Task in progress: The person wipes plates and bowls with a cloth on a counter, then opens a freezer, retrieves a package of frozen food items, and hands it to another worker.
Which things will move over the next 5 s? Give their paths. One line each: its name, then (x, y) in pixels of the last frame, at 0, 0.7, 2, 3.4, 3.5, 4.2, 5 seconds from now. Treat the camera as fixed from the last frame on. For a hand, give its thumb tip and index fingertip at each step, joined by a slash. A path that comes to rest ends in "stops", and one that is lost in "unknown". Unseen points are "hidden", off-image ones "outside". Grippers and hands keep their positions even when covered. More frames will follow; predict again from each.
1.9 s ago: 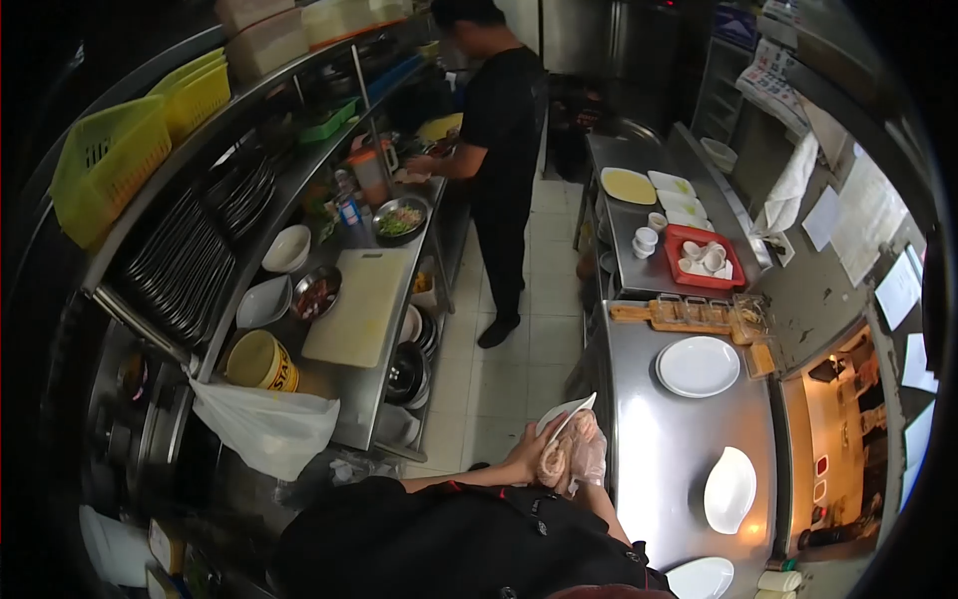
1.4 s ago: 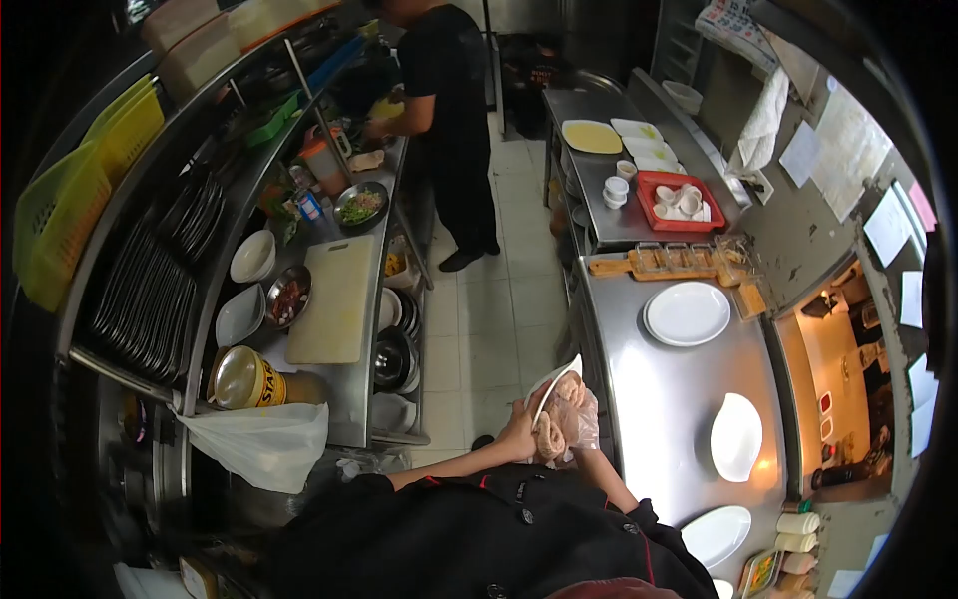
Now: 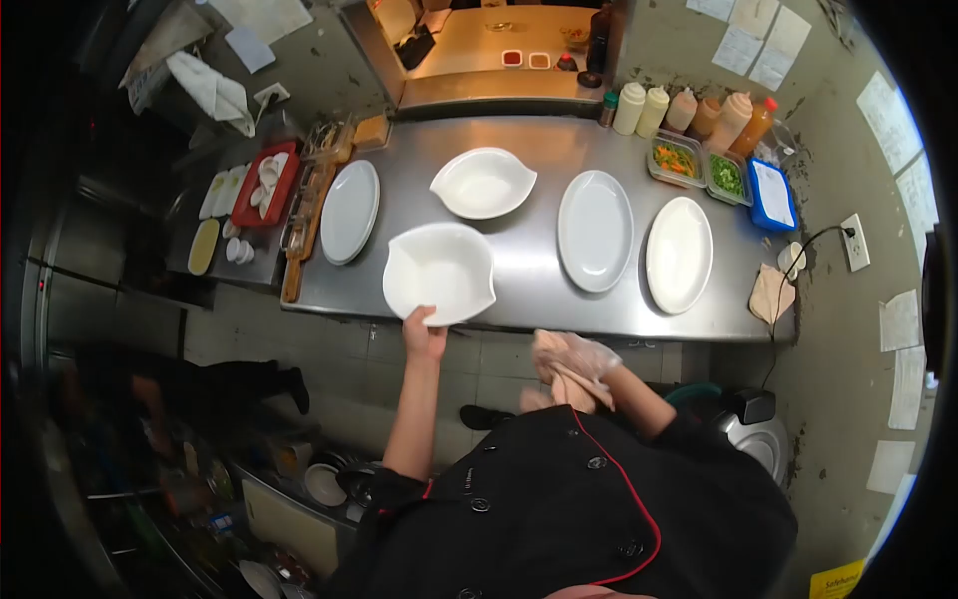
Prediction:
white leaf-shaped bowl: (439, 274) (483, 174) stops
peach wiping cloth: (566, 380) (715, 361) (683, 378) hidden (913, 334) (871, 358) hidden
left hand: (432, 306)/(426, 285) (488, 193)/(461, 183) (717, 358)/(719, 358) (597, 307)/(599, 299) (601, 304)/(603, 297) (576, 309)/(576, 298) (368, 442)/(367, 440)
right hand: (544, 363)/(542, 351) (715, 371)/(719, 357) (663, 421)/(680, 375) unknown

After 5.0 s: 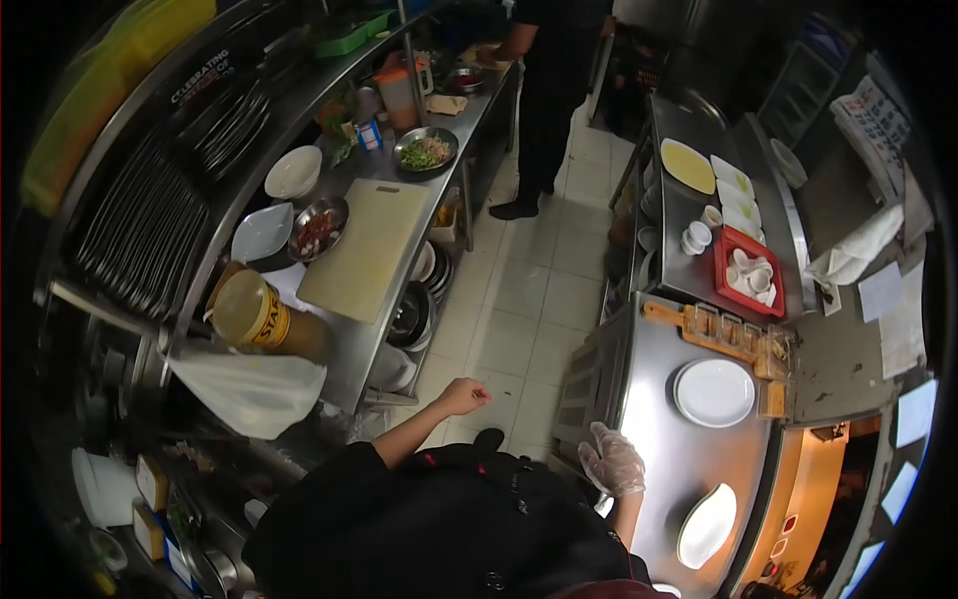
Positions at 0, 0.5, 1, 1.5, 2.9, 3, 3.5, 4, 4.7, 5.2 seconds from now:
small steel freezer door: hidden hidden (606, 63) (606, 63) (617, 38) (620, 37) (639, 43) (640, 29) (640, 29) hidden
large steel freezer door: hidden hidden hidden hidden (697, 20) (697, 20) (697, 20) (699, 6) (737, 30) (749, 39)
left hand: (486, 403)/(487, 398) (481, 290)/(467, 283) (493, 201)/(491, 198) (625, 101)/(623, 103) (628, 40)/(614, 32) (634, 39)/(619, 35) (651, 49)/(651, 50) (665, 34)/(667, 35) (675, 16)/(676, 14) (685, 16)/(685, 16)
right hand: (589, 447)/(600, 426) (644, 304)/(649, 301) (635, 159)/(638, 162) (677, 141)/(675, 147) (664, 57)/(664, 59) (660, 53)/(660, 54) (672, 43)/(673, 44) (681, 5)/(687, 8) (733, 46)/(741, 48) (761, 58)/(766, 60)

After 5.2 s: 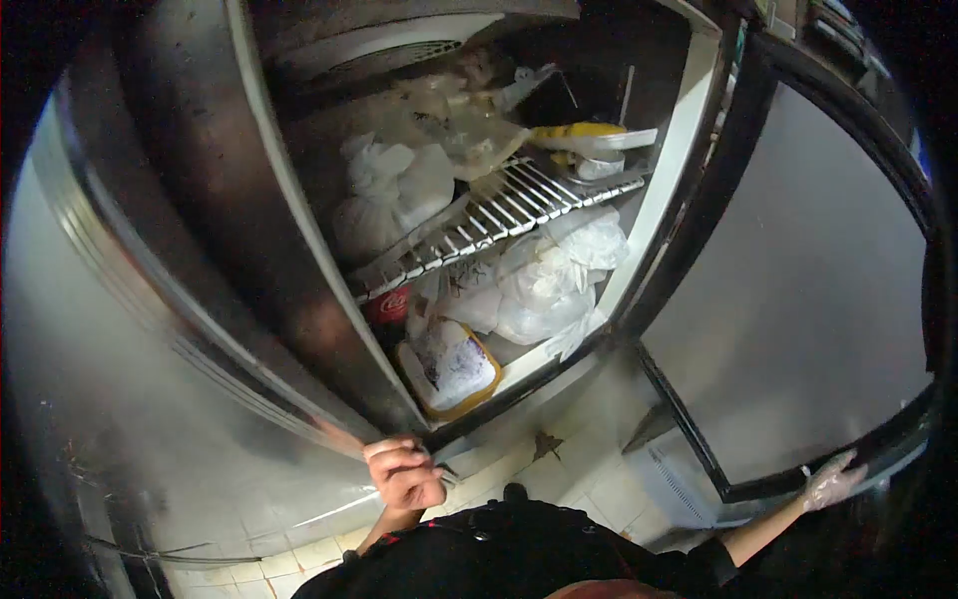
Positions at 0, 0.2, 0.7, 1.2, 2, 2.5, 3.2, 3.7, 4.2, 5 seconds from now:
large steel freezer door: (801, 292) (784, 186) stops
clear package of frozen rolls: hidden hidden hidden hidden hidden hidden hidden (513, 83) (496, 98) (561, 113)
plastic-wrapped foil tray: hidden hidden hidden hidden hidden hidden hidden hidden (602, 107) (598, 163)
left hand: (436, 460)/(435, 471) (415, 487)/(413, 497) (407, 460)/(413, 484) (414, 453)/(404, 457) (389, 441)/(401, 457) (395, 444)/(405, 457) (524, 407)/(525, 405) (638, 183)/(654, 148) (618, 164)/(598, 127) (630, 200)/(622, 177)
right hand: (856, 450)/(869, 463) (835, 342)/(845, 326) (463, 108)/(461, 104) (445, 107)/(444, 104) (458, 98)/(459, 96) (470, 87)/(475, 86) (491, 83)/(498, 80) (508, 55)/(504, 53) (539, 69)/(519, 55) (610, 65)/(617, 45)

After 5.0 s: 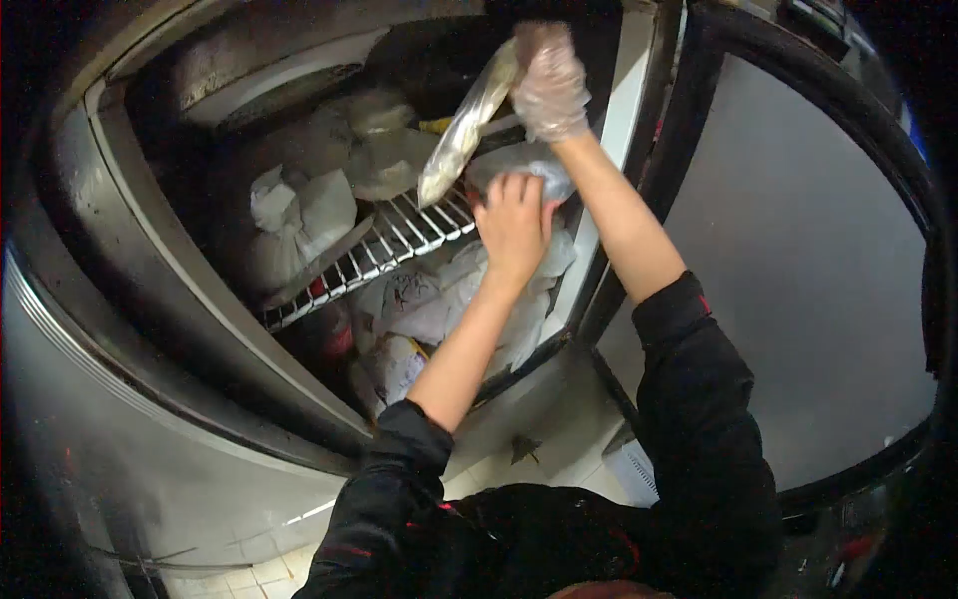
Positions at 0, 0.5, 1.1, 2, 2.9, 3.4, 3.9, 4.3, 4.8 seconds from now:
large steel freezer door: (801, 270) (801, 270) (759, 309) hidden hidden hidden hidden hidden hidden
clear package of frozen rolls: (467, 123) (545, 323) (450, 521) outside hidden hidden hidden hidden hidden
left hand: (555, 206)/(542, 182) (482, 313)/(562, 314) (443, 533)/(454, 502) outside unknown
right hand: (519, 62)/(523, 38) (625, 226)/(629, 204) (826, 497)/(840, 482) (204, 586)/(188, 552) unknown

